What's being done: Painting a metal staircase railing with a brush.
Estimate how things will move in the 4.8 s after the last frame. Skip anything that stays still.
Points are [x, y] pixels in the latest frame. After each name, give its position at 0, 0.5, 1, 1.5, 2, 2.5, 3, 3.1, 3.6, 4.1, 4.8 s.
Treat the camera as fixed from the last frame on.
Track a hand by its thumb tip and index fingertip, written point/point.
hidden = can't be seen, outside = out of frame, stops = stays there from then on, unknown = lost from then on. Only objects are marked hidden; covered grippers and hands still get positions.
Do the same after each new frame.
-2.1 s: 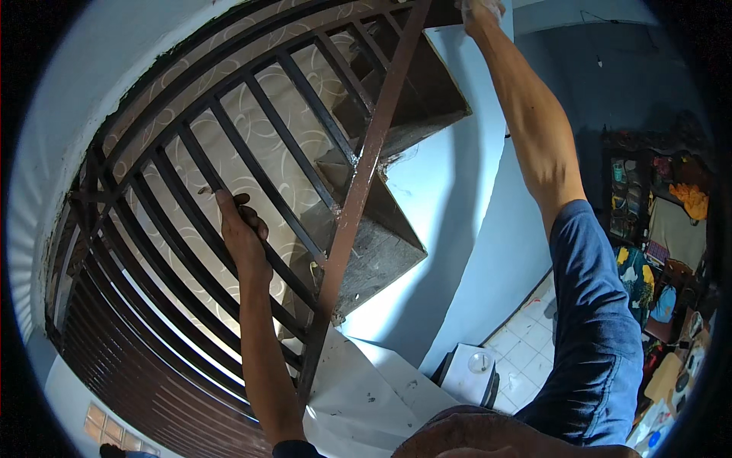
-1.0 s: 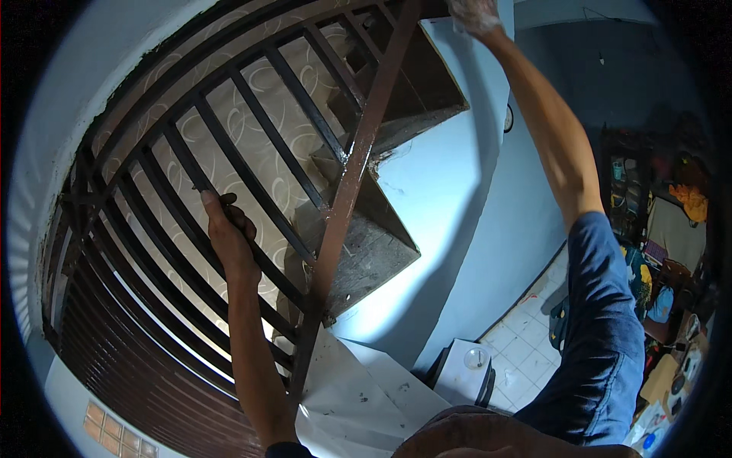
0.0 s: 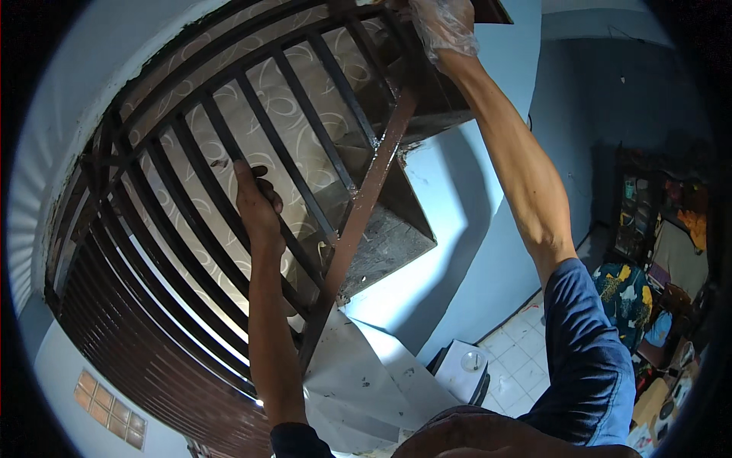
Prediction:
paintbrush with wooden handle: [399, 6] [378, 3] [372, 3] [376, 37] [341, 52] [299, 69] [288, 69] [285, 61] [254, 88] hidden hidden
right hand: outside outside outside [395, 56]/[373, 39] [372, 76]/[346, 60] [338, 94]/[305, 81] [325, 95]/[288, 84] [325, 88]/[289, 75] [298, 100]/[268, 93] outside/[292, 2] outside

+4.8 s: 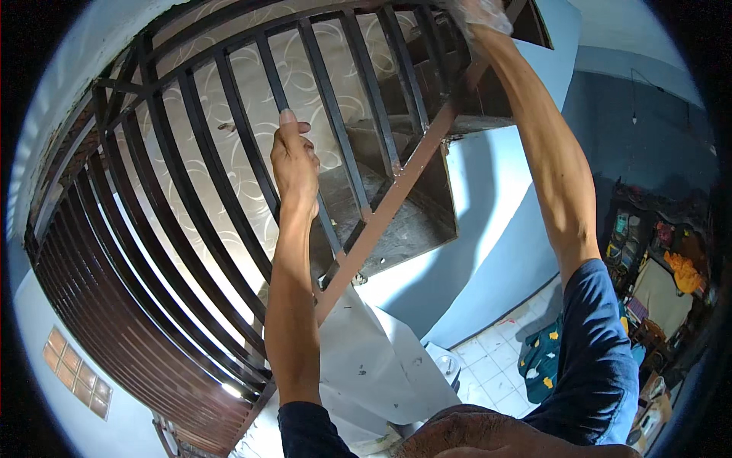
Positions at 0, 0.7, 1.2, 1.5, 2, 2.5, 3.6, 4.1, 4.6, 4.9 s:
paintbrush with wooden handle: hidden [436, 18] [465, 17] [474, 22] [485, 48] [500, 54] [521, 25] [503, 32] [480, 42] [464, 49]
right hand: outside [446, 44]/[440, 21] [500, 16]/[497, 14] [498, 21]/[492, 23] [511, 44]/[504, 47] [526, 53]/[521, 56] [535, 19]/[537, 23] [542, 6]/[549, 10] [465, 33]/[461, 23] [453, 35]/[457, 24]

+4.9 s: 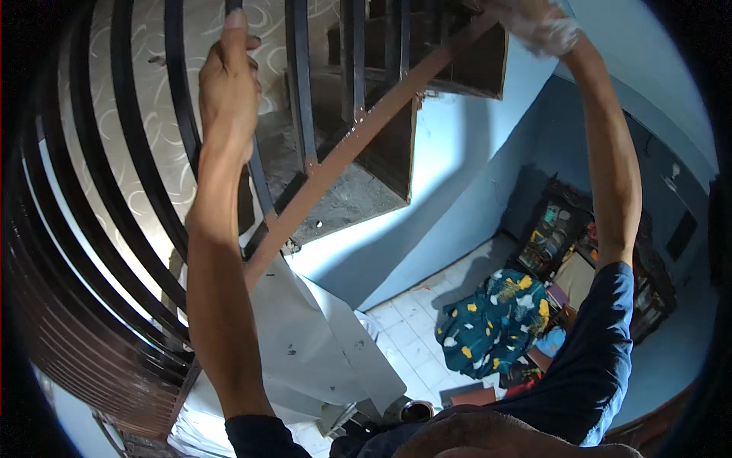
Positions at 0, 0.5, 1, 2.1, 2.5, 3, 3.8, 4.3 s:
paintbrush with wooden handle: [476, 6] hidden hidden outside outside [485, 4] outside hidden
right hand: outside outside outside outside [484, 1]/outside [490, 8]/outside outside outside

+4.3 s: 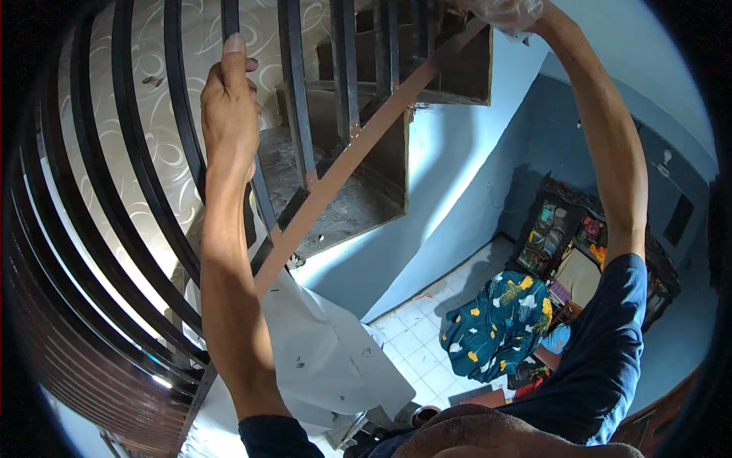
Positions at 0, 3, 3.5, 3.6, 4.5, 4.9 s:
left hand: [235, 43]/[255, 71] [223, 47]/[235, 62] [221, 43]/[242, 73] stops
right hand: [454, 4]/outside [431, 428]/[430, 426] [426, 425]/[428, 424] [424, 424]/[427, 422] [426, 425]/[427, 421] [426, 421]/[431, 417]

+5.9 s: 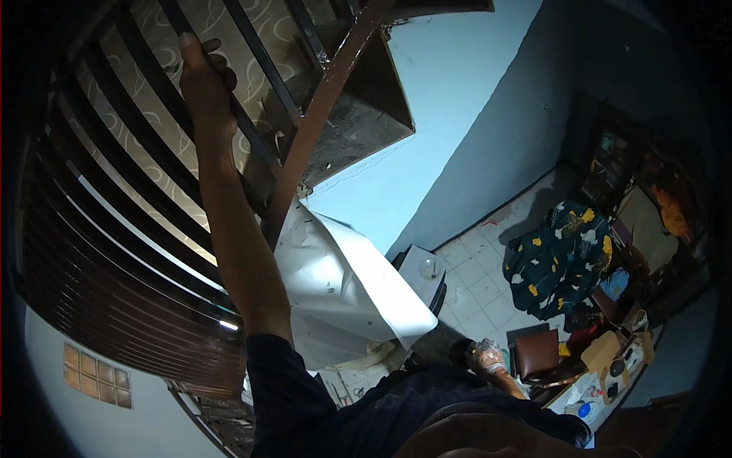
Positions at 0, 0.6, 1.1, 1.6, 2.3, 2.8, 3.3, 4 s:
paintbrush with wooden handle: [472, 352] [477, 357] [489, 357] [493, 334] outside outside outside outside
left hand: [185, 36]/[221, 44] [183, 46]/[218, 50] [199, 45]/[216, 40] [183, 46]/[220, 54] [192, 39]/[225, 47] [196, 36]/[226, 39] stops
right hand: [466, 354]/[472, 350] [465, 362]/[472, 359] [479, 368]/[481, 362] [512, 334]/[510, 333] outside outside outside outside

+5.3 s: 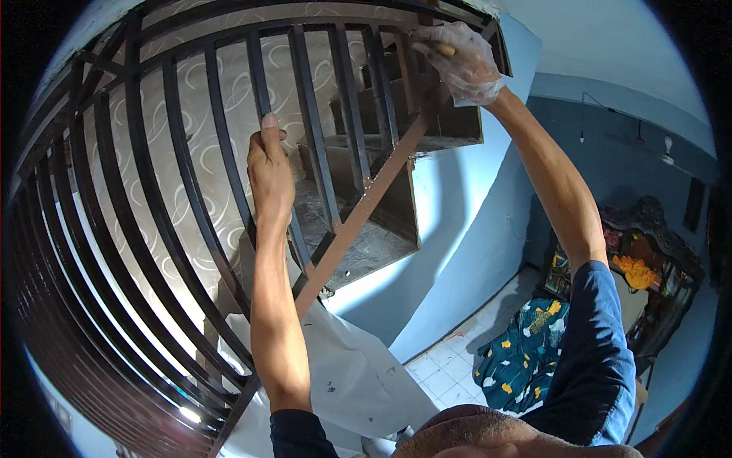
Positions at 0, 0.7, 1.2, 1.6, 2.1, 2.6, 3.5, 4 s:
paintbrush with wooden handle: [417, 38] [417, 29] [439, 129] [431, 116] [430, 139] [421, 79] [369, 97] [402, 80]
left hand: [267, 120]/[281, 140] [262, 120]/[281, 142] [263, 119]/[280, 140] [262, 119]/[280, 141] [263, 118]/[281, 141] [266, 115]/[285, 139] [237, 130]/[254, 153] [258, 122]/[275, 144]
right hand: [423, 53]/[415, 37] [418, 39]/[423, 25] [438, 128]/[440, 116] [455, 113]/[453, 110] [457, 129]/[455, 127] [450, 61]/[451, 62] [381, 76]/[373, 69] [432, 72]/[427, 65]

